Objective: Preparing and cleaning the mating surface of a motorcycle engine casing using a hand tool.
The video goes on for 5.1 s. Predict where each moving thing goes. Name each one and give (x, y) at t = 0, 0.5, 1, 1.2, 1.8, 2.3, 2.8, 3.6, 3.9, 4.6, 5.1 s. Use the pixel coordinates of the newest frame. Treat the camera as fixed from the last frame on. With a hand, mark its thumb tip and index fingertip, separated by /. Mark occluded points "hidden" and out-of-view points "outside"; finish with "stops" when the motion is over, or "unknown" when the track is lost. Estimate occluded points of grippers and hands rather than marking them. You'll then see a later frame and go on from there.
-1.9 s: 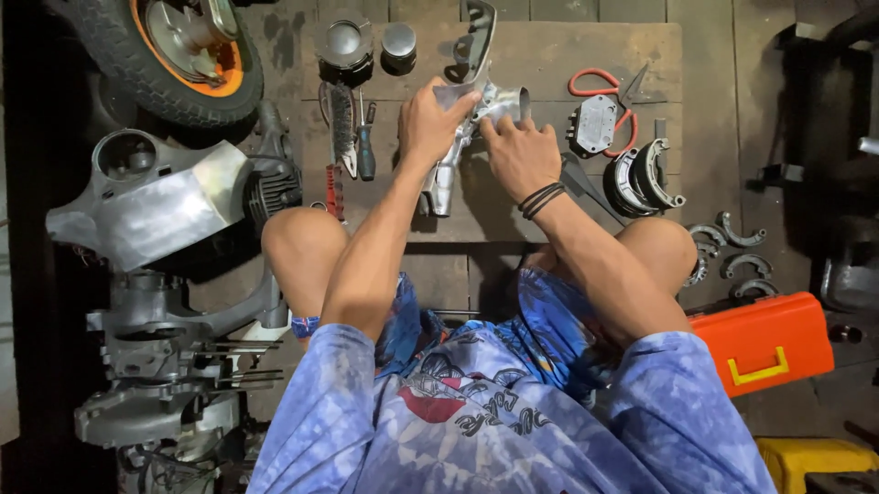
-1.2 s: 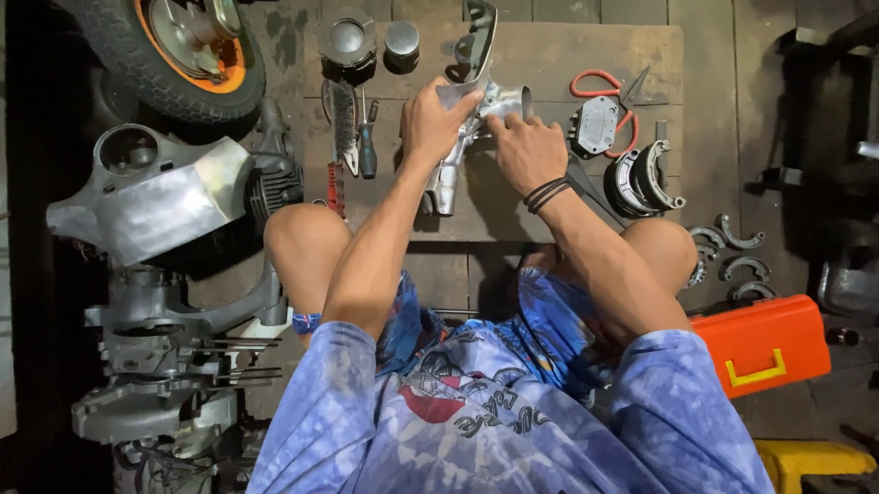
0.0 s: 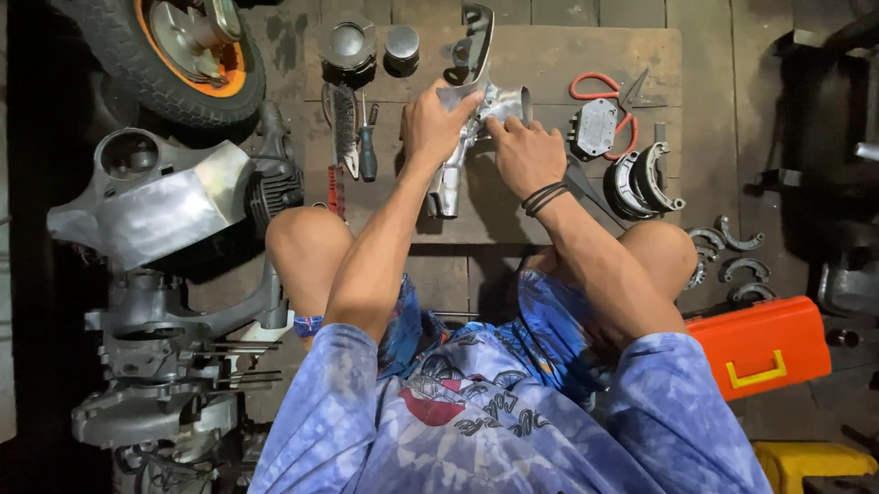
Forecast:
right hand: (506, 142)/(496, 117) (501, 145)/(491, 122) (496, 145)/(489, 122) (502, 139)/(495, 117) (502, 142)/(482, 122) (503, 138)/(482, 126) (502, 141)/(485, 127) (506, 138)/(488, 124) (505, 140)/(491, 123) (501, 139)/(494, 130) (500, 141)/(490, 134)

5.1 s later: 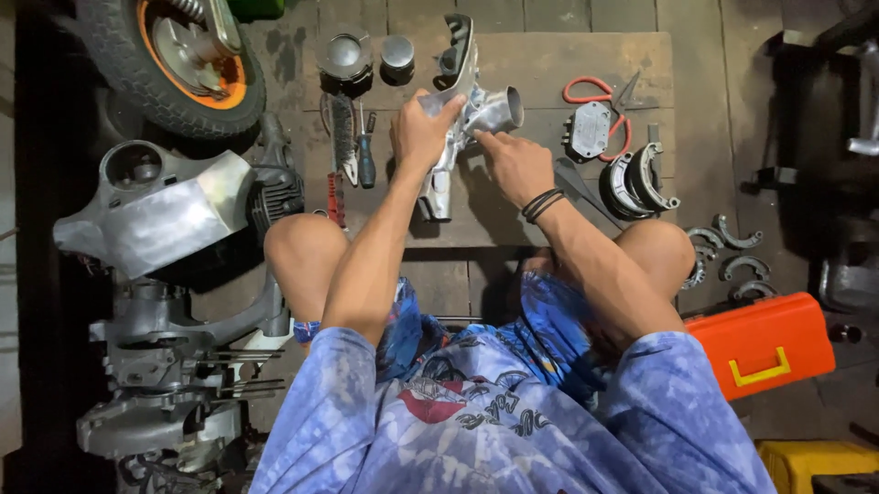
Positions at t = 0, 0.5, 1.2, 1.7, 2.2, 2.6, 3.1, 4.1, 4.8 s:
black-handled scraper tool: hidden hidden (512, 100) (563, 71) (529, 121) (514, 113) stops
left hand: (463, 98)/(434, 117) (466, 103)/(433, 121) (466, 106)/(432, 123) (461, 108)/(438, 125) (464, 114)/(439, 131) stops
right hand: (493, 146)/(483, 139) (496, 149)/(481, 139) (508, 142)/(505, 104) (525, 111)/(518, 117) (494, 130)/(494, 125) (483, 130)/(496, 132) (478, 127)/(492, 127) stops

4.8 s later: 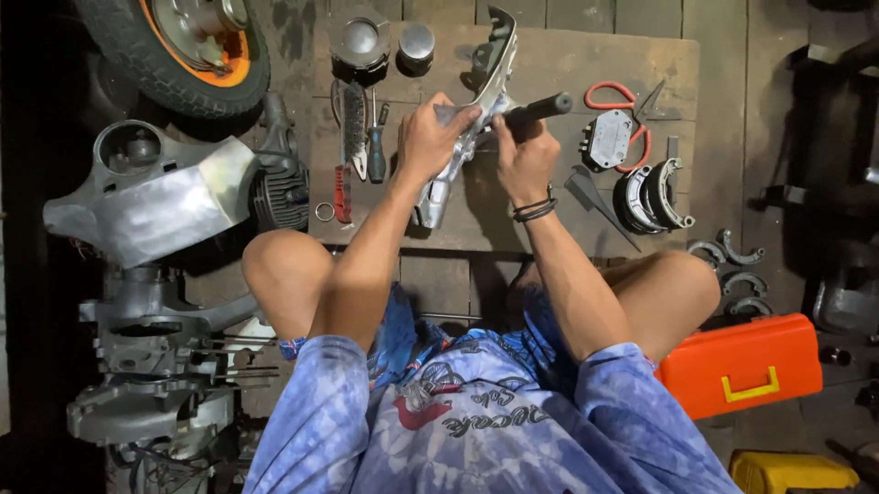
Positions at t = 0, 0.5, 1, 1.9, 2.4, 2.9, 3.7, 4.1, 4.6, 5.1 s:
black-handled scraper tool: (533, 113) (531, 118) (529, 118) (529, 116) (531, 116) (532, 113) (552, 126) (535, 132) stops
left hand: (478, 110)/(450, 127) (483, 109)/(451, 127) (479, 108)/(448, 126) (477, 104)/(447, 126) (477, 108)/(446, 125) (477, 108)/(446, 126) (472, 104)/(442, 123) (469, 103)/(441, 125) (457, 107)/(437, 127) (459, 107)/(439, 127)
right hand: (500, 121)/(508, 121) (497, 121)/(506, 126) (493, 125)/(502, 135) (497, 127)/(504, 129) (497, 124)/(507, 130) (498, 118)/(505, 125) (513, 130)/(520, 141) (496, 133)/(504, 143) (491, 136)/(498, 140) (494, 135)/(496, 141)

